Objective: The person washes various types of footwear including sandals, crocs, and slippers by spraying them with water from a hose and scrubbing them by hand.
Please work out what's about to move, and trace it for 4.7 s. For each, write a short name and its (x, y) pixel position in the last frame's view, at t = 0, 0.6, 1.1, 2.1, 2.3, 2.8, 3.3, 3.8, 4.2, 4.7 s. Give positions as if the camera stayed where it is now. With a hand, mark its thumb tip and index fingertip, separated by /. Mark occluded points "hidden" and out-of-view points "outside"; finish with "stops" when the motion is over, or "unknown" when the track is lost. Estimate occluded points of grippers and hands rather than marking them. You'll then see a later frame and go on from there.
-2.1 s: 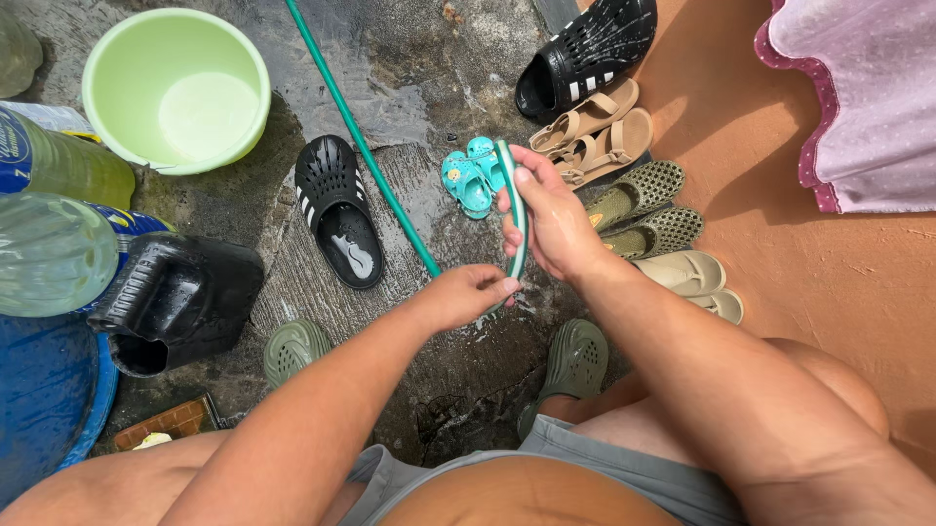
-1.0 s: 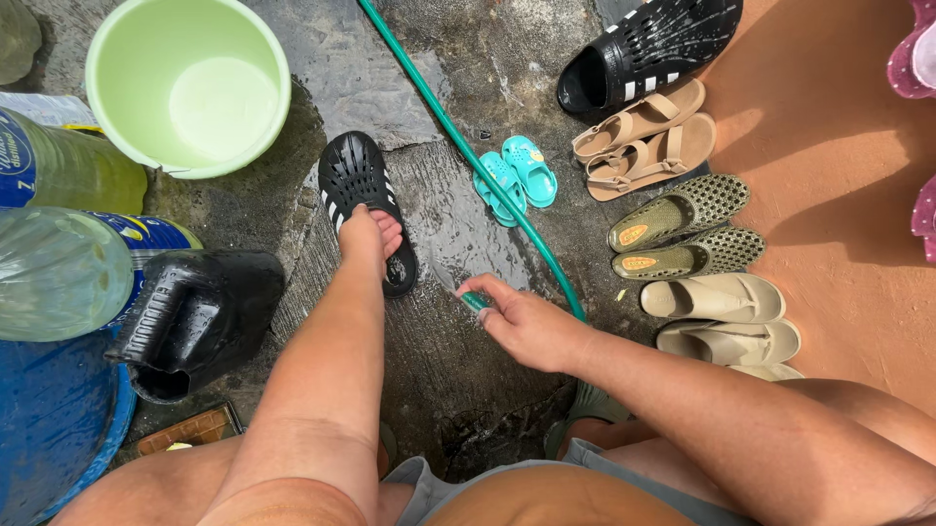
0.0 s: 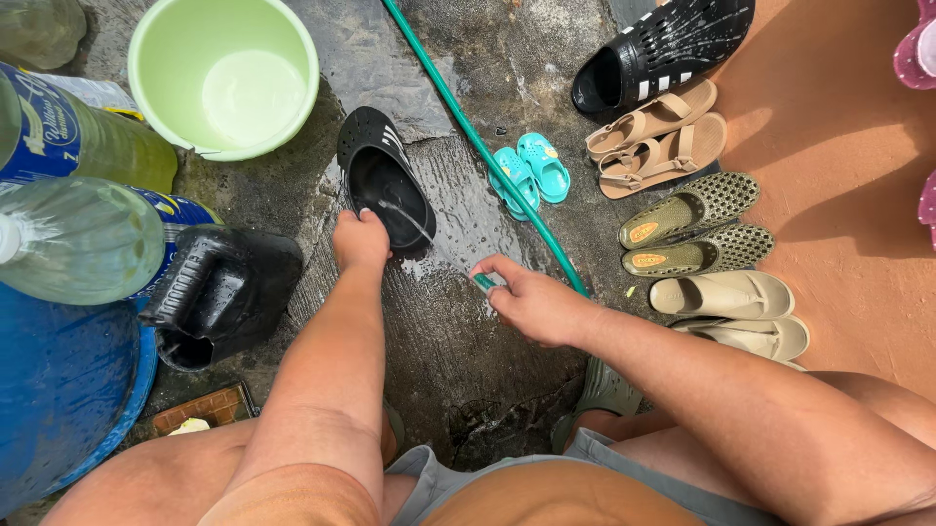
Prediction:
green garden hose: (500, 174) (476, 177) (474, 176) (478, 179) (476, 179) (493, 179) (491, 178) (529, 253) (576, 235) (545, 277)
black clog with white stripes: (385, 178) (382, 171) (366, 114) (385, 145) (387, 147) (425, 173) (435, 159) (458, 136) (466, 110) (461, 147)
left hand: (365, 211)/(362, 224) (370, 202)/(367, 214) (379, 180)/(374, 184) (381, 185)/(357, 188) (377, 186)/(357, 188) (389, 213)/(365, 217) (412, 158)/(417, 167) (472, 136)/(449, 117) (459, 130)/(430, 74) (461, 143)/(427, 101)
right hand: (495, 296)/(479, 275) (493, 274)/(476, 256) (498, 277)/(479, 260) (517, 283)/(494, 264) (522, 275)/(500, 253) (515, 283)/(498, 268) (512, 282)/(489, 269) (569, 247)/(536, 221) (605, 321)/(569, 287) (589, 328)/(557, 295)

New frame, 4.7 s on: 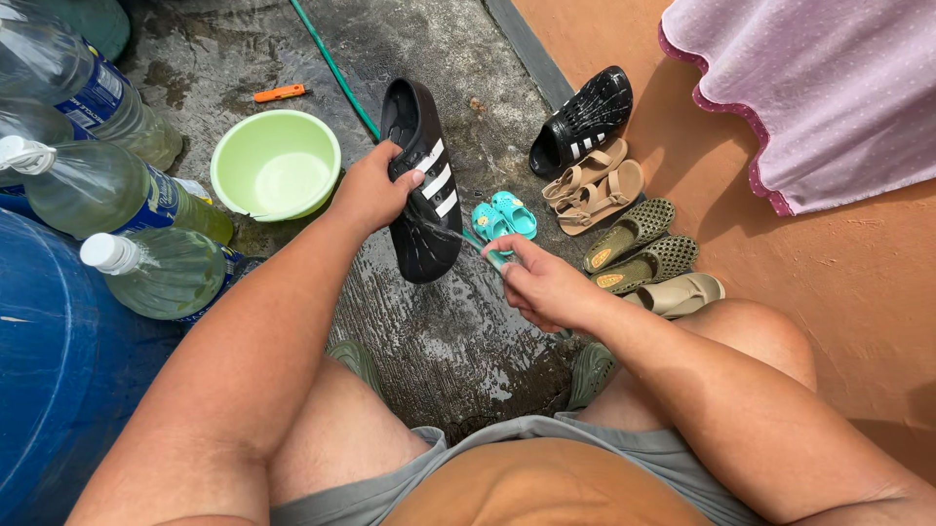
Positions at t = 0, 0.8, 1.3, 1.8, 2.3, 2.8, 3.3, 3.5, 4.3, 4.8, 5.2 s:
green garden hose: (471, 241) (463, 250) (452, 244) (454, 235) (465, 248) (461, 248) (459, 254) (460, 252) (460, 243) (438, 216) (443, 225)
black clog with white stripes: (421, 181) (402, 195) (378, 165) (408, 159) (396, 170) (410, 202) (426, 195) (430, 190) (400, 188) (371, 200) (376, 182)
left hand: (419, 177)/(400, 157) (383, 154)/(405, 174) (357, 147)/(392, 170) (383, 160)/(386, 163) (400, 186)/(393, 168) (420, 211)/(403, 199) (414, 221)/(412, 215) (413, 222)/(411, 216) (376, 208)/(392, 209) (372, 213)/(392, 206) (372, 201)/(386, 189)
right hand: (502, 271)/(483, 256) (497, 248)/(477, 234) (490, 245)/(474, 231) (496, 232)/(480, 216) (477, 253)/(459, 238) (479, 250)/(464, 234) (496, 238)/(483, 230) (494, 243)/(480, 230) (491, 245)/(475, 233) (479, 262)/(463, 251) (495, 245)/(483, 235)

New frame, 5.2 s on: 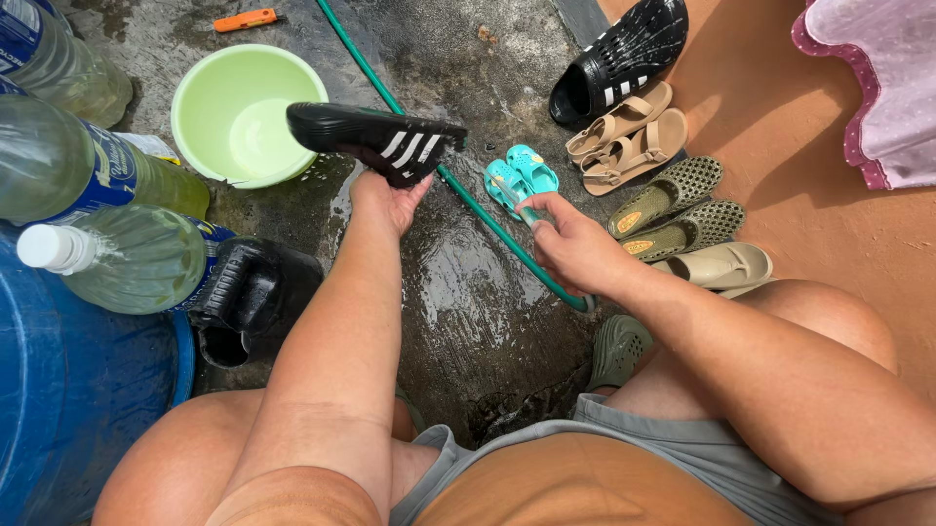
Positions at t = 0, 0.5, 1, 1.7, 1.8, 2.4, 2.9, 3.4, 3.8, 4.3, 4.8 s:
green garden hose: (471, 202) (470, 219) (475, 222) (494, 157) (499, 161) (499, 153) (492, 148) (459, 106) (511, 202) (517, 261) (495, 246)
black clog with white stripes: (380, 139) (409, 138) (458, 108) outside outside outside outside outside stops
black clog with white stripes: (619, 61) (619, 61) (619, 61) (619, 61) (619, 61) (619, 61) (619, 61) (588, 57) (533, 148) (469, 182) (483, 160)
left hand: (374, 159)/(389, 143) (419, 164)/(406, 157) (434, 143)/(422, 133) (515, 21)/(517, 37) (524, 21)/(525, 39) outside/(529, 8) outside/(506, 21) (567, 76)/(571, 81) (525, 160)/(523, 156) (473, 197)/(460, 184) (474, 169)/(458, 162)
right hand: (535, 227)/(519, 212) (537, 225)/(519, 213) (551, 220)/(530, 209) (590, 136)/(569, 131) (588, 138)/(567, 136) (588, 141)/(569, 140) (594, 143)/(574, 141) (590, 130)/(569, 129) (580, 189)/(564, 183) (557, 254)/(543, 238) (546, 249)/(531, 239)

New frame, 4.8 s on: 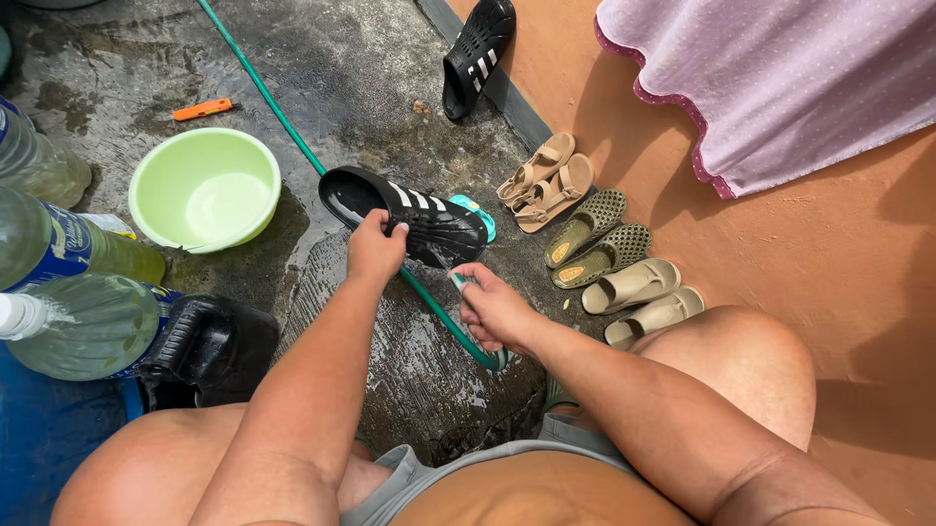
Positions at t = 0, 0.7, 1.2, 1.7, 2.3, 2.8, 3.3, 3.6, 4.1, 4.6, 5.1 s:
green garden hose: (418, 288) (402, 267) (403, 267) (412, 274) (449, 305) (424, 280) (385, 206) (389, 204) (401, 207) (395, 210) (393, 210)
black clog with white stripes: (407, 218) (395, 212) (380, 216) (366, 216) (386, 227) (399, 241) (401, 272) (404, 288) (390, 288) (387, 298) (387, 297)
left hand: (403, 226)/(391, 221) (362, 222)/(363, 229) (351, 216)/(352, 231) (360, 216)/(348, 224) (382, 228)/(368, 227) (401, 259)/(401, 254) (381, 292)/(388, 289) (378, 299)/(386, 296) (340, 298)/(351, 292) stops
right hand: (461, 286)/(450, 279) (459, 271)/(447, 264) (454, 273)/(439, 264) (459, 272)/(449, 265) (454, 281)/(442, 268) (457, 280)/(443, 267) (456, 313)/(448, 301) (448, 316)/(443, 300) (441, 327)/(433, 310) (433, 319)/(428, 304) (439, 321)/(434, 312)

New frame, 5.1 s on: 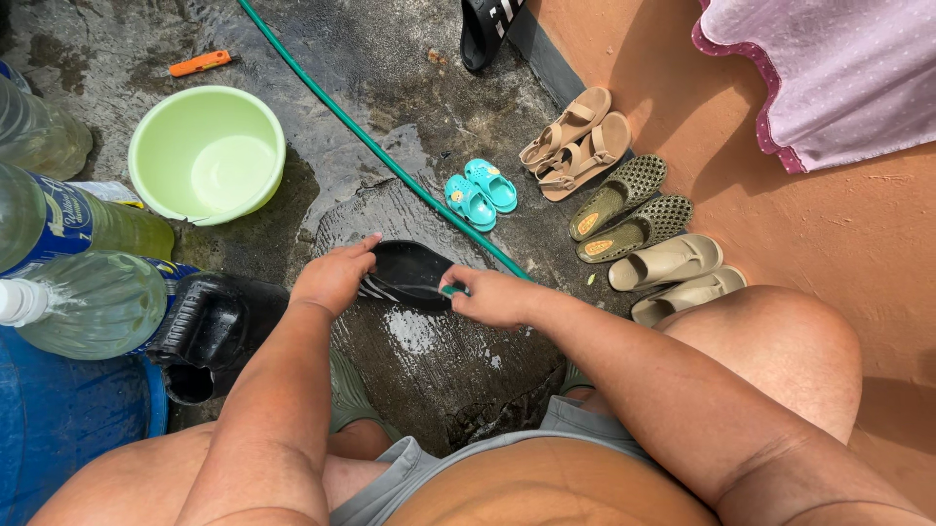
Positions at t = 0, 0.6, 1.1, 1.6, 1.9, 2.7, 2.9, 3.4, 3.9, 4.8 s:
green garden hose: (409, 181) (402, 180) (377, 157) (362, 154) (362, 158) (373, 176) (381, 182) (378, 172) stops
black clog with white stripes: (404, 275) (370, 241) (387, 229) (385, 238) (390, 236) (374, 237) (376, 235) (401, 223) (434, 218) (426, 242)
left hand: (358, 273)/(368, 271) (358, 228)/(349, 230) (340, 215)/(359, 220) (337, 234)/(357, 239) (339, 231)/(355, 241) (330, 229)/(349, 242) (330, 219)/(351, 240) (412, 219)/(405, 222) (458, 226)/(440, 217) (453, 225)/(429, 229)
right hand: (460, 303)/(453, 292) (457, 271)/(447, 253) (456, 277)/(444, 258) (447, 277)/(440, 260) (446, 280)/(438, 265) (428, 271)/(413, 251) (431, 288)/(418, 268) (449, 259)/(443, 249) (466, 245)/(461, 240) (469, 272)/(460, 267)

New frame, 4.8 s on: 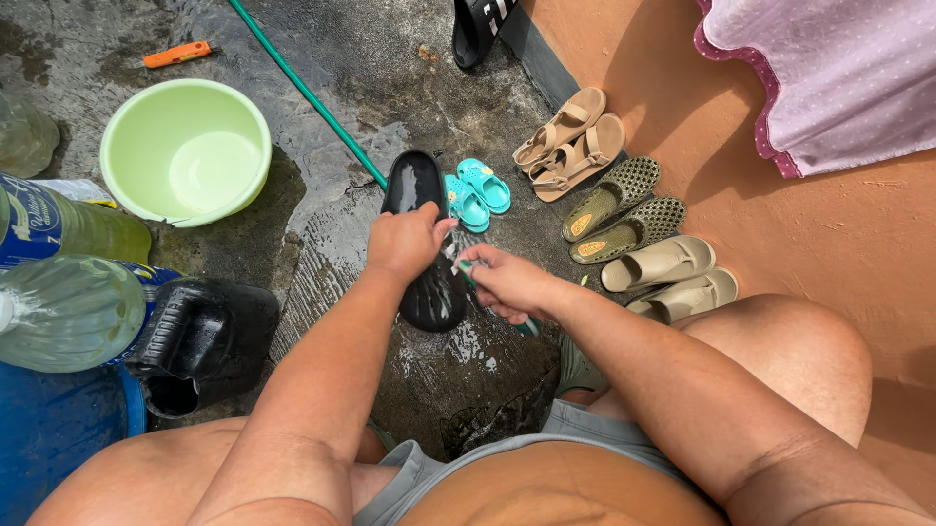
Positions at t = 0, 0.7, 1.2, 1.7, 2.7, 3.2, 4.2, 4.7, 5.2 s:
green garden hose: (371, 169) (372, 174) (376, 172) (386, 175) (346, 137) (336, 130) (361, 158) (384, 193) (354, 153)
black clog with white stripes: (424, 241) (404, 235) (415, 212) (431, 205) (385, 196) (397, 195) (423, 185) (457, 184) (428, 222)
left hand: (452, 224)/(427, 228) (369, 227)/(389, 232) (381, 224)/(395, 227) (399, 222)/(406, 228) (373, 211)/(402, 218) (378, 207)/(411, 214) (438, 222)/(433, 215) (443, 241)/(448, 242) (424, 228)/(412, 217)
right hand: (470, 272)/(460, 267) (469, 268)/(454, 254) (466, 284)/(454, 274) (467, 291)/(454, 282) (466, 269)/(454, 257) (464, 267)/(452, 255) (477, 246)/(465, 237) (476, 248)/(465, 238) (467, 272)/(455, 263)

